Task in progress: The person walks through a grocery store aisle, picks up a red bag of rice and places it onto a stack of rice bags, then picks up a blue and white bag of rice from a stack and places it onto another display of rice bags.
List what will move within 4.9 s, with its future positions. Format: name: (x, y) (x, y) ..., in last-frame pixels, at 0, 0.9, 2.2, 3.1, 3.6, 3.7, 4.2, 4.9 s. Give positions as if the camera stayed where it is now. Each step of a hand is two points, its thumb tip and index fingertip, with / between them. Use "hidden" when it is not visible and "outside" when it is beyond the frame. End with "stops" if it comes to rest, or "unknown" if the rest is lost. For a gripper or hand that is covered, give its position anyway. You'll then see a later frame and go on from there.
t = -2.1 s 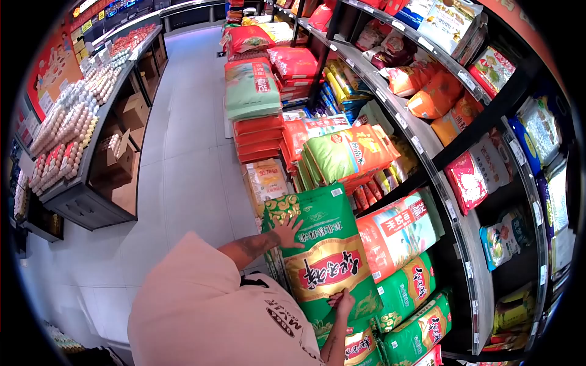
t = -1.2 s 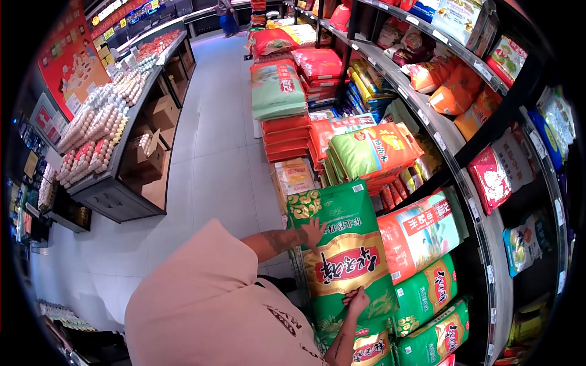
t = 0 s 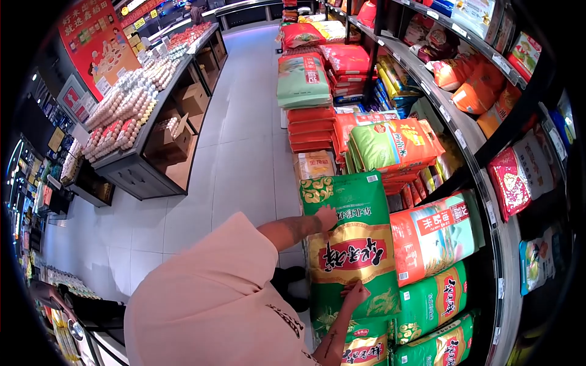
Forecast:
left hand: (325, 241)/(329, 217) (326, 234)/(336, 197) (327, 176)/(325, 172) (327, 176)/(320, 179) (327, 171)/(319, 175) (326, 172)/(318, 175) (324, 171)/(319, 174) (285, 198)/(284, 194)
right hand: (362, 280)/(353, 287) (366, 278)/(355, 284) (371, 288)/(356, 289) (373, 286)/(356, 286) (376, 286)/(357, 287) (375, 286)/(356, 287) (375, 284)/(360, 285) (371, 282)/(357, 285)

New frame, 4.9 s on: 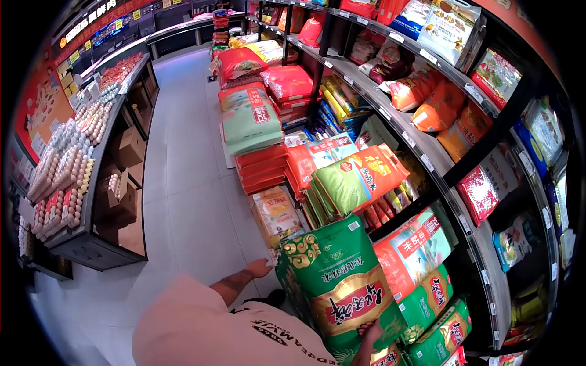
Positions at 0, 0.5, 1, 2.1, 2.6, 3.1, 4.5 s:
left hand: (271, 267)/(268, 261) (233, 307)/(231, 306) (239, 277)/(238, 274) (177, 228)/(175, 234) (174, 176)/(174, 181) (160, 141)/(159, 146) (165, 102)/(164, 106)
right hand: (380, 319)/(369, 325) (374, 316)/(367, 320) (338, 274)/(334, 284) (237, 145)/(237, 151) (231, 123)/(231, 128) (216, 123)/(217, 126) (219, 54)/(222, 49)

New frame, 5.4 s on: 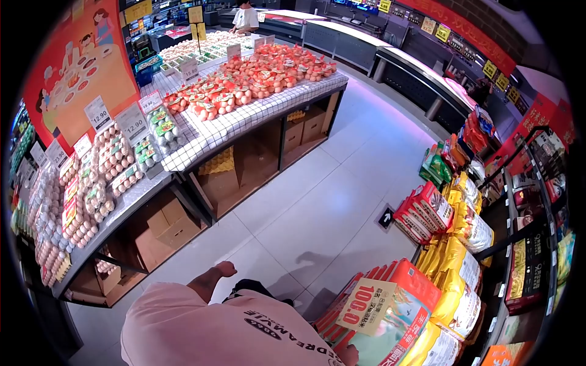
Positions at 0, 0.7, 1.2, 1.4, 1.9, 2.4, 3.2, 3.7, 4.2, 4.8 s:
left hand: (237, 272)/(232, 273) (291, 230)/(285, 230) (341, 185)/(339, 186) (311, 200)/(311, 201) (349, 175)/(347, 179) (359, 165)/(355, 167) (372, 139)/(369, 141) (403, 126)/(401, 128) (403, 128)/(400, 128) (428, 119)/(426, 121)
right hand: (338, 348)/(345, 350) (367, 309)/(365, 314) (389, 267)/(387, 272) (389, 250)/(386, 255) (419, 218)/(418, 221) (415, 227)/(417, 229) (423, 174)/(422, 178) (443, 149)/(442, 151) (443, 168)/(442, 171) (447, 144)/(446, 145)

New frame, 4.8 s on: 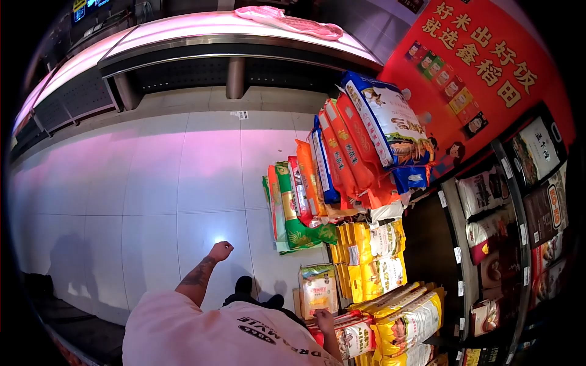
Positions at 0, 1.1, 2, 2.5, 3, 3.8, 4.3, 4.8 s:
left hand: (232, 248)/(231, 248) (284, 259)/(280, 260) (281, 238)/(285, 240) (262, 214)/(258, 214) (301, 223)/(295, 223) (314, 291)/(310, 286) (364, 365)/(363, 361) outside/(341, 365)
right hand: (317, 311)/(315, 312) (359, 297)/(359, 299) (352, 269)/(350, 270) (324, 299)/(324, 300) (328, 305)/(324, 307) outside outside outside

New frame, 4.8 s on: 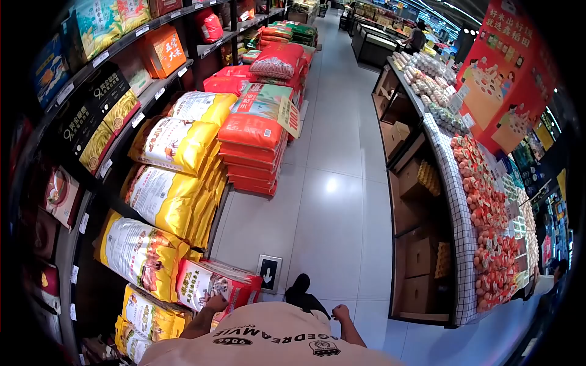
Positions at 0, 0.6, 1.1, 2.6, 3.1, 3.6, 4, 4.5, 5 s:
left hand: (228, 303)/(224, 305) (271, 241)/(268, 240) (278, 173)/(280, 174) (287, 112)/(287, 115) (296, 89)/(297, 90) (299, 88)/(294, 88) (306, 63)/(301, 60) (315, 44)/(313, 42) (310, 49)/(306, 46)
right hand: (333, 309)/(333, 310) (369, 247)/(370, 247) (375, 264)/(375, 265) (375, 135)/(375, 138) (360, 119)/(361, 123) (359, 98)/(360, 101) (362, 85)/(362, 87) (362, 82)/(362, 84) (351, 67)/(352, 69)

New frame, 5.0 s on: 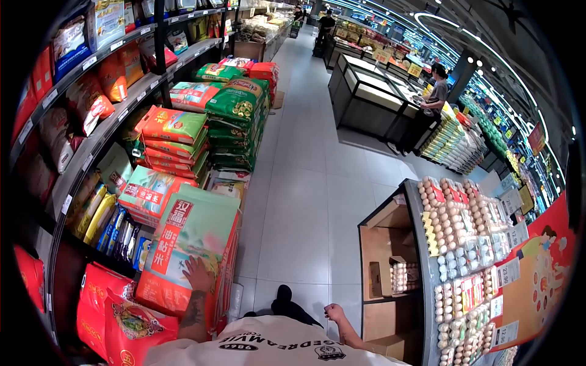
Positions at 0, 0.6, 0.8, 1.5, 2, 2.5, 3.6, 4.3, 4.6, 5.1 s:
left hand: (210, 274)/(197, 258) (218, 240)/(204, 232) (222, 224)/(209, 215) (229, 177)/(228, 182) (231, 172)/(228, 177) (233, 116)/(228, 118) (247, 80)/(244, 78) (259, 71)/(255, 70) (270, 76)/(267, 76) (257, 68)/(256, 70)
right hand: (324, 307)/(324, 309) (335, 235)/(336, 238) (333, 229)/(334, 232) (314, 184)/(316, 187) (308, 152)/(309, 156) (317, 138)/(318, 141) (296, 102)/(297, 105) (309, 87)/(310, 89) (307, 87)/(308, 89) (296, 72)/(297, 73)

